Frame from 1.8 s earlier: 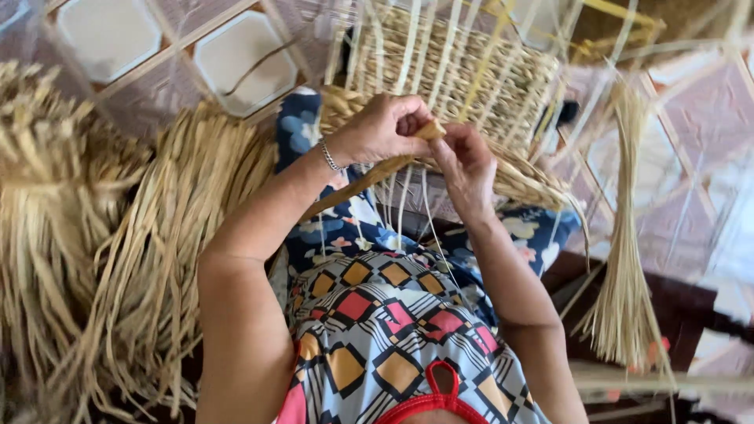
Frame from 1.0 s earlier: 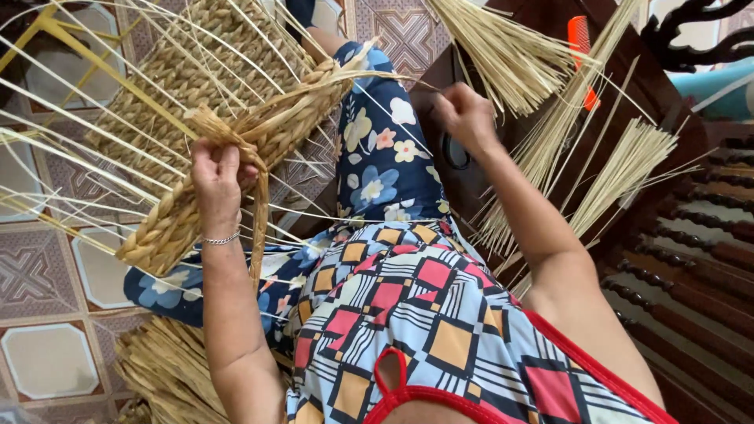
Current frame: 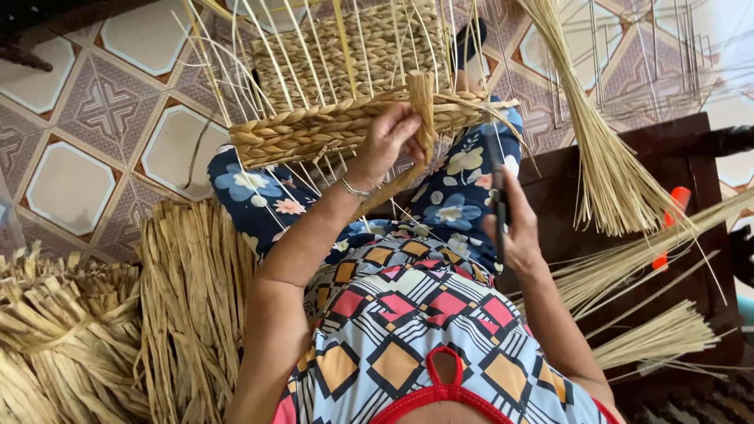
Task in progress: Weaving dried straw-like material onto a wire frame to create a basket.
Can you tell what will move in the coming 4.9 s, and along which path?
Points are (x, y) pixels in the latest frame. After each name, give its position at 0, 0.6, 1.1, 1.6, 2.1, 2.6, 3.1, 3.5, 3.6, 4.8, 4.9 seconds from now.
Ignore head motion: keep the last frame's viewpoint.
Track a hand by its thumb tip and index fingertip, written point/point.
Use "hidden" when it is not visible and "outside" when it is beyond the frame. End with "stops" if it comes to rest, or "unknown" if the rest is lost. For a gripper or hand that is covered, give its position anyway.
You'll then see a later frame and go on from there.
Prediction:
dried straw strand: (418, 165) (419, 173) (427, 188) (401, 154) (369, 143) (330, 167) (286, 130) (290, 128) (294, 122) (326, 188) (319, 147)
black scissors: (498, 194) (443, 170) (447, 172) (513, 175) (523, 213) (506, 194) stops
left hand: (415, 118)/(423, 122) (415, 124)/(423, 128) (431, 141)/(432, 148) (423, 121)/(422, 121) (381, 106)/(389, 108) (402, 139)/(400, 108) (327, 124)/(330, 113) (326, 124)/(329, 108) (327, 117)/(331, 105) (349, 159)/(345, 165) (347, 156)/(334, 147)
right hand: (492, 206)/(515, 166) (433, 208)/(456, 159) (438, 202)/(458, 162) (496, 189)/(515, 171) (514, 233)/(538, 218) (425, 144)/(413, 115) (391, 141)/(392, 128) (392, 142)/(389, 126) (389, 146)/(393, 139) (382, 137)/(386, 144) (371, 144)/(374, 139)

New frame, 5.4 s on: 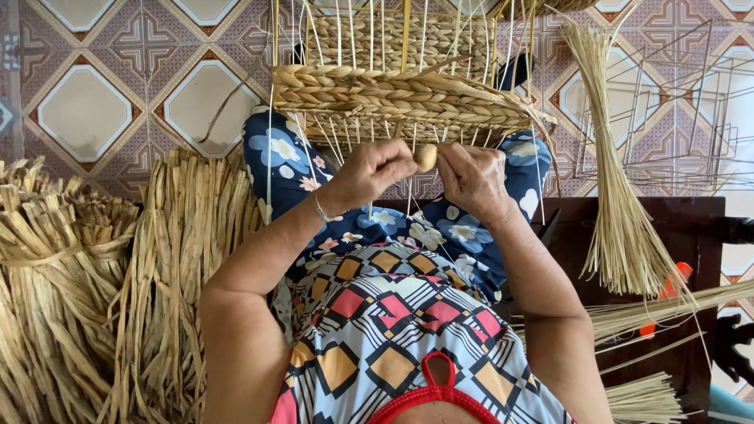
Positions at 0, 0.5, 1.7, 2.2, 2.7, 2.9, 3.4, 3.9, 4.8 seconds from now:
dried straw strand: (422, 157) (418, 158) (457, 122) (523, 141) (500, 88) (491, 66) (501, 122) (510, 130) (506, 124)
partly woven wire-frame basket: (401, 75) (401, 75) (401, 75) (401, 75) (398, 87) stops
left hand: (413, 171)/(405, 172) (422, 174)/(426, 149) (398, 157)/(395, 156) (423, 160)/(419, 157) (432, 110)/(434, 95) (425, 115)/(436, 106) (421, 100)/(417, 96) (414, 104)/(412, 105) (435, 100)/(444, 98)
right hand: (437, 150)/(442, 157) (434, 152)/(437, 159) (550, 85)/(555, 88) (621, 72)/(603, 62) unknown

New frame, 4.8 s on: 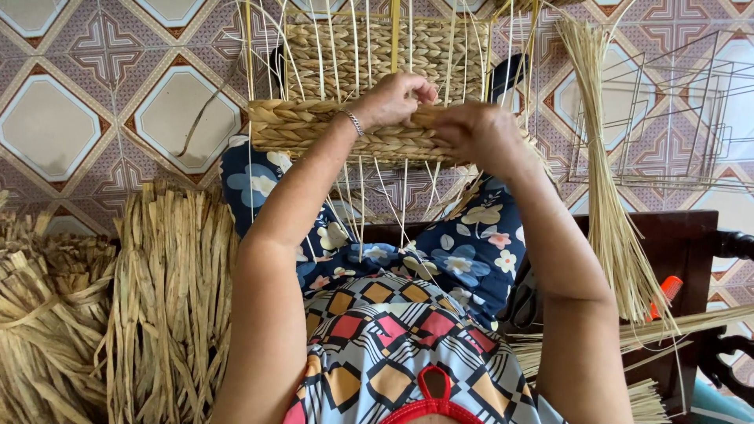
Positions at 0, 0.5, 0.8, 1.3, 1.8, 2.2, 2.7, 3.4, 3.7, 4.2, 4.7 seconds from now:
dried straw strand: (495, 132) (508, 109) (522, 123) (488, 123) (517, 137) (524, 144) (557, 125) (534, 115) (535, 116) (528, 150) (544, 133)
left hand: (422, 105)/(432, 102) (430, 122)/(426, 115) (445, 122)/(427, 121) (443, 116)/(434, 97) (429, 110)/(419, 115) (425, 83)/(425, 60) (431, 103)/(441, 97) (448, 102)/(446, 101) (438, 111)/(430, 113) (436, 83)/(433, 56) (447, 98)/(453, 102)
right hand: (436, 132)/(437, 115) (460, 74)/(465, 72) (453, 104)/(467, 114) (452, 95)/(462, 97) (445, 113)/(466, 118) (471, 123)/(487, 129) (479, 122)/(494, 121) (497, 106)/(503, 108) (456, 112)/(477, 107) (477, 127)/(484, 125) (490, 127)/(498, 130)

